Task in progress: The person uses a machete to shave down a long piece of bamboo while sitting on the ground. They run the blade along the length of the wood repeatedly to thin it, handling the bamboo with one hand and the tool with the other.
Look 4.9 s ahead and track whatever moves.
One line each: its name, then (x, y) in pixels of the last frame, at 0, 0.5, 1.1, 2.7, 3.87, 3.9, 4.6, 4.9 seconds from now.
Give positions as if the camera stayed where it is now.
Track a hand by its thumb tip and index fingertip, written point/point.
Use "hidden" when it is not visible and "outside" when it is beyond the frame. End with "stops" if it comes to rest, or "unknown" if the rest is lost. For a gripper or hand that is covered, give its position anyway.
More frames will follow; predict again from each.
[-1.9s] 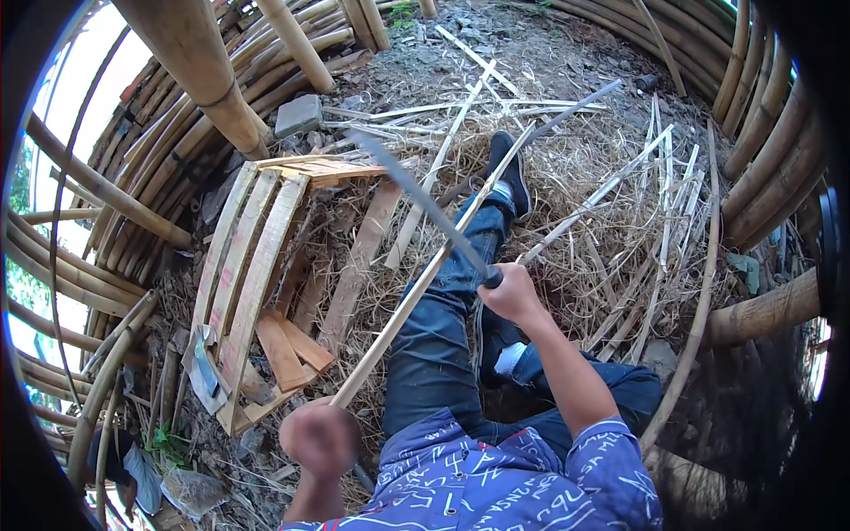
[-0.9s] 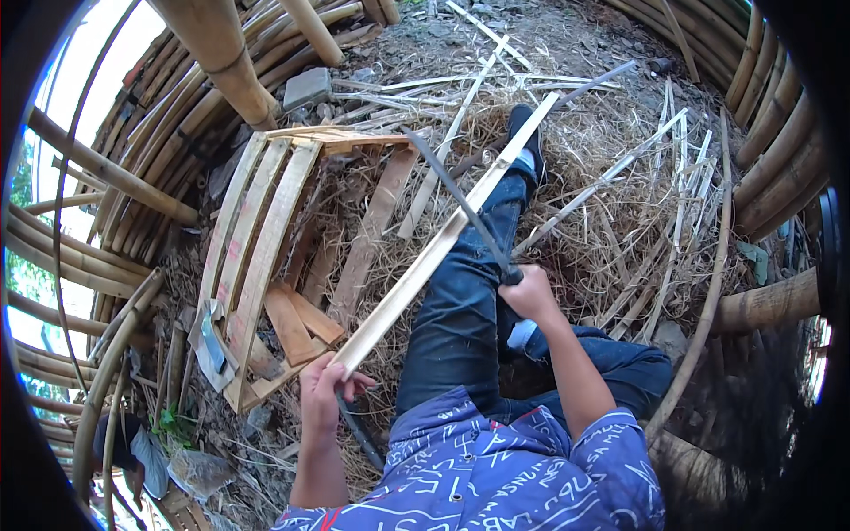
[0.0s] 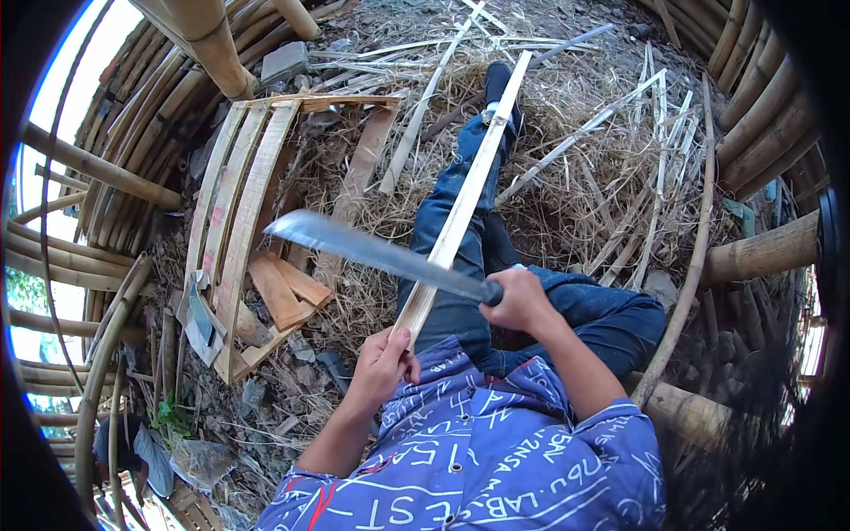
long steel machete with dark handle: (388, 258) (373, 299) (473, 167) (381, 255) (455, 171) (454, 170) (410, 199) (428, 181)
long pale split bamboo strip: (467, 199) (472, 207) (474, 208) (470, 207) (470, 217) (468, 216) (455, 213) (459, 215)
left hand: (404, 323)/(410, 350) (419, 339)/(427, 354) (417, 350)/(425, 366) (431, 340)/(428, 375) (431, 352)/(430, 383) (426, 351)/(427, 382) (404, 350)/(409, 378) (407, 351)/(413, 378)
right hand: (486, 298)/(491, 291) (481, 315)/(485, 304) (534, 224)/(538, 220) (482, 309)/(488, 301) (529, 230)/(535, 228) (528, 231)/(533, 229) (505, 234)/(510, 229) (513, 225)/(517, 221)

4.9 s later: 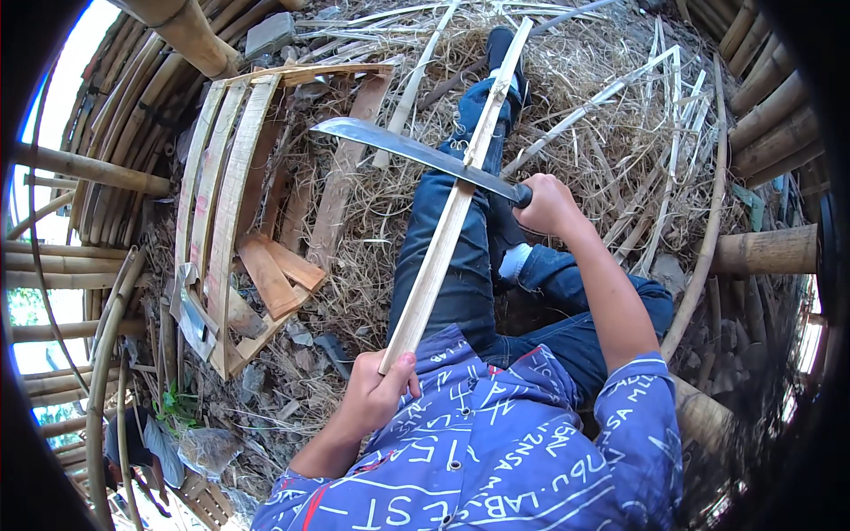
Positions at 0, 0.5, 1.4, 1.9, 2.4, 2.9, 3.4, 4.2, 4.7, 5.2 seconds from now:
long steel machete with dark handle: (425, 155) (459, 110) (410, 181) (475, 111) (523, 89) (404, 185) (461, 165) (407, 187) (476, 104) (483, 88)
long pale split bamboo strip: (460, 198) (461, 198) (457, 190) (458, 182) (453, 184) (466, 174) (475, 187) (464, 188) (475, 199) (467, 192)
left hand: (405, 351)/(413, 377) (407, 359)/(415, 389) (397, 351)/(405, 382) (389, 340)/(391, 379) (376, 358)/(381, 400) (405, 326)/(409, 358) (426, 342)/(423, 375) (415, 334)/(411, 350) (429, 357)/(422, 364) (421, 355)/(416, 363)
right hand: (518, 204)/(523, 199) (535, 167)/(540, 164) (511, 219)/(513, 211) (527, 178)/(530, 174) (554, 147)/(564, 148) (488, 271)/(497, 265) (529, 238)/(534, 229) (515, 222)/(519, 217) (550, 161)/(555, 157) (546, 142)/(555, 143)

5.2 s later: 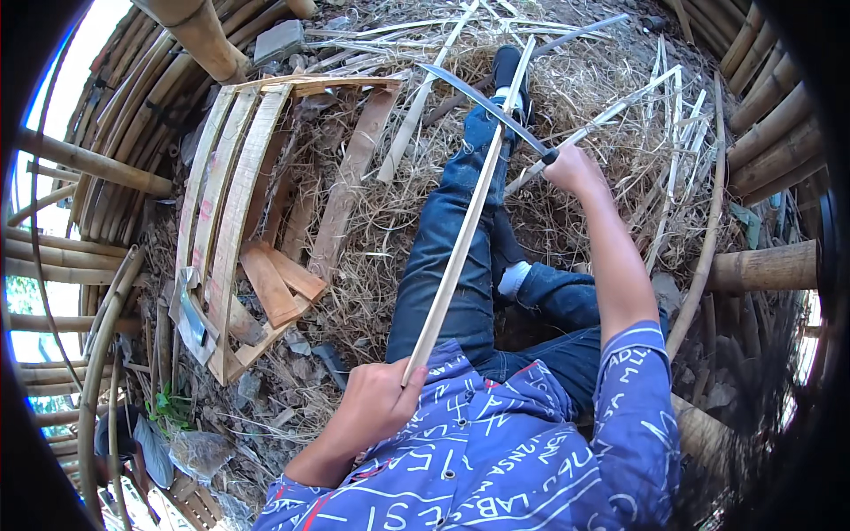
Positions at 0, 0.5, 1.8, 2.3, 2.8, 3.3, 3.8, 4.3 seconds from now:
long steel machete with dark handle: (491, 108) (451, 151) (434, 194) (537, 110) (409, 185) (413, 195) (468, 133) (483, 101)
long pale split bamboo strip: (474, 211) (475, 210) (479, 203) (490, 216) (471, 186) (479, 199) (483, 208) (482, 196)
left hand: (424, 368)/(418, 375) (421, 379)/(413, 386) (425, 360)/(408, 371) (440, 385)/(425, 393) (415, 328)/(414, 361) (419, 337)/(417, 376) (424, 354)/(420, 396) (409, 359)/(405, 399)
right hand: (550, 163)/(558, 164) (544, 197)/(546, 189) (531, 260)/(534, 252) (569, 174)/(575, 179) (499, 270)/(501, 261) (501, 272)/(504, 266) (531, 199)/(534, 196) (539, 160)/(543, 159)

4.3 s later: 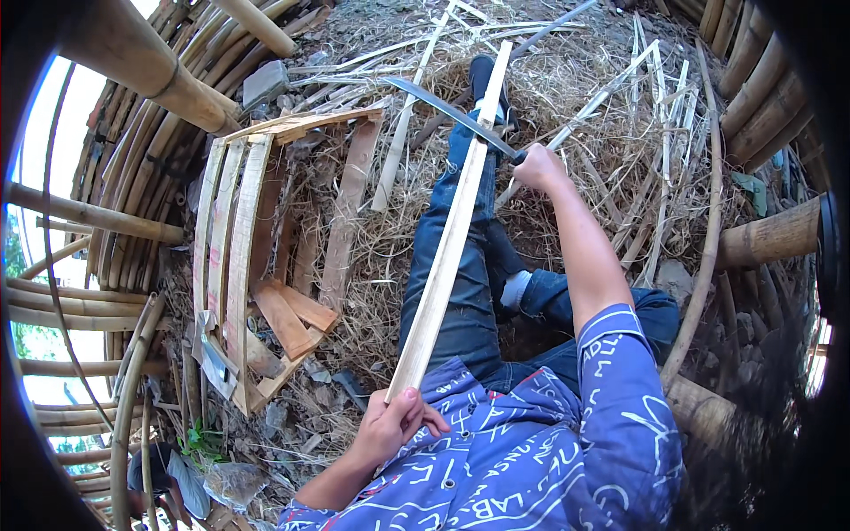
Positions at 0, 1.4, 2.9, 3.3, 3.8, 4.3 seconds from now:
long steel machete with dark handle: (461, 117) (380, 227) (414, 189) (367, 301) (452, 179) (375, 295)
long pale split bamboo strip: (460, 218) (450, 212) (452, 224) (454, 224) (454, 236) (454, 233)
left hand: (405, 380)/(407, 418) (380, 351)/(393, 400) (406, 376)/(411, 414) (413, 373)/(421, 404) (421, 386)/(426, 416) (415, 373)/(420, 399)
right hand: (525, 167)/(531, 165) (480, 283)/(484, 275) (503, 266)/(507, 262) (488, 309)/(492, 300) (525, 252)/(532, 251) (492, 311)/(495, 302)

